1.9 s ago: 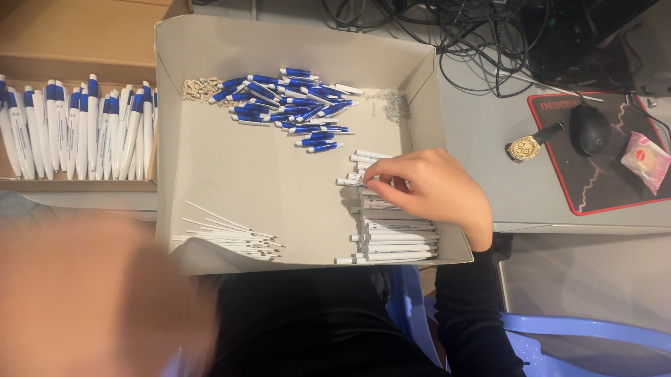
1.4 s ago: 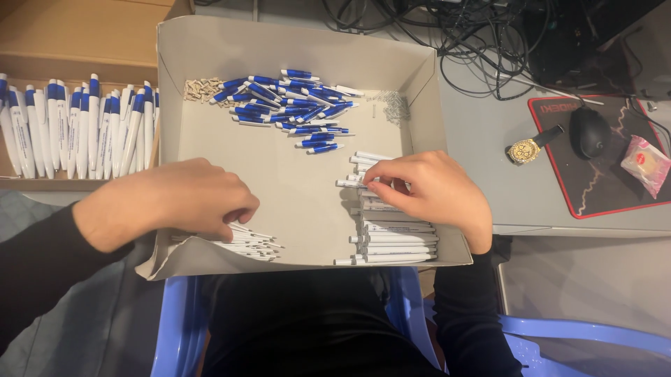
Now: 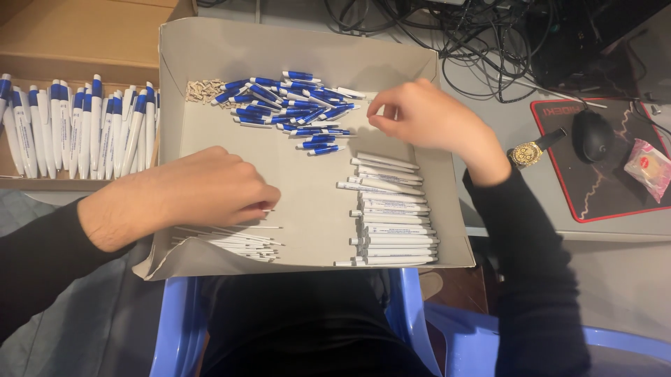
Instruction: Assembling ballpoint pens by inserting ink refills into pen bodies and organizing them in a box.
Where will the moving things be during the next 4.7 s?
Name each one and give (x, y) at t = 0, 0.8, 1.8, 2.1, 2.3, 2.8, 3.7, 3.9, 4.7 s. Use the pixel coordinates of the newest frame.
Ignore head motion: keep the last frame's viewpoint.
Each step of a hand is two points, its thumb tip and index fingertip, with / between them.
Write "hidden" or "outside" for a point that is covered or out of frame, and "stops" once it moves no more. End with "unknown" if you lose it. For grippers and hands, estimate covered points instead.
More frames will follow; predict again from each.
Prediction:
thin white ink refill: (262, 210) (297, 187) (300, 189) (297, 189) (296, 189) stops
left hand: (257, 218)/(256, 214) (305, 189)/(310, 190) (303, 187)/(297, 189) (299, 186)/(292, 187) (298, 184)/(291, 188) (295, 185)/(293, 187) (293, 189)/(293, 191) (294, 188)/(295, 192) (287, 191)/(291, 193)
right hand: (379, 120)/(370, 121) (379, 119)/(378, 106) (368, 110)/(367, 109) (362, 115)/(360, 113) (349, 128)/(345, 127) (326, 175)/(311, 177) (321, 175)/(314, 178) (323, 174)/(315, 176) (310, 185)/(311, 185)

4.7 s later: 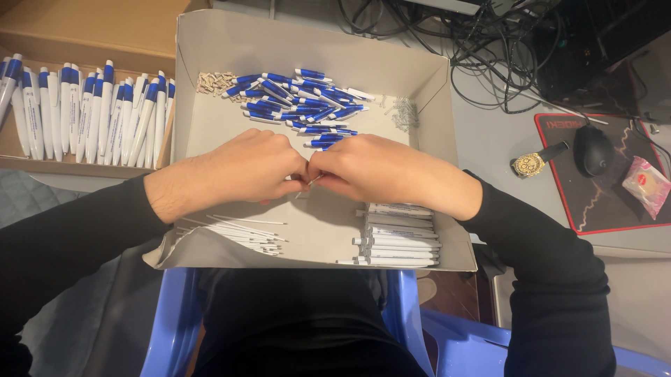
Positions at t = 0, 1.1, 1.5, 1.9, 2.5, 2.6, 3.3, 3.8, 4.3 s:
thin white ink refill: (302, 191) (309, 184) (312, 181) (319, 154) (321, 156) (320, 156) (325, 124) hidden hidden
small metal spring: (313, 180) (320, 178) (323, 175) (334, 145) (338, 153) (337, 153) hidden hidden hidden
white pen barrel: (392, 162) (392, 162) (385, 159) (388, 140) (385, 158) (384, 158) (335, 140) (332, 166) (329, 164)
left hand: (295, 187)/(299, 190) (305, 189)/(299, 194) (305, 188)/(300, 190) (307, 161)/(300, 166) (300, 163)/(291, 168) (299, 163)/(291, 167) (317, 133)/(331, 115) (198, 74)/(205, 81) (206, 82)/(213, 98)
right hand: (320, 182)/(321, 183) (379, 159)/(379, 156) (384, 156)/(383, 153) (381, 142)/(382, 142) (374, 158)/(371, 156) (373, 160)/(370, 157) (337, 150)/(340, 146) (337, 170)/(335, 167) (333, 173)/(332, 170)

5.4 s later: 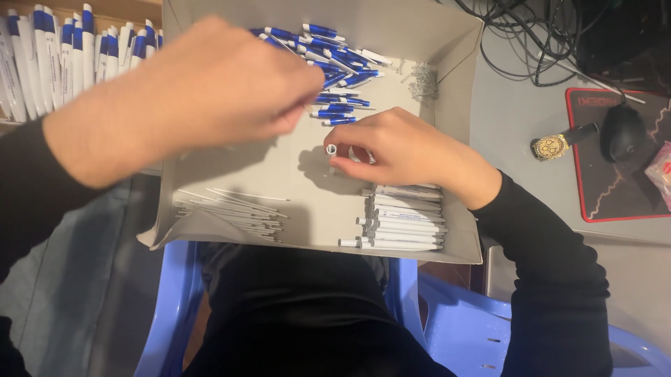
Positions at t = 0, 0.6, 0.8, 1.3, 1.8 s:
white pen barrel: (332, 157) (338, 171) (338, 174) (349, 174) (350, 164)
left hand: (290, 95)/(276, 99) (295, 114)/(292, 138) (296, 115)/(300, 138) (299, 119)/(308, 142) (322, 147)/(338, 139)

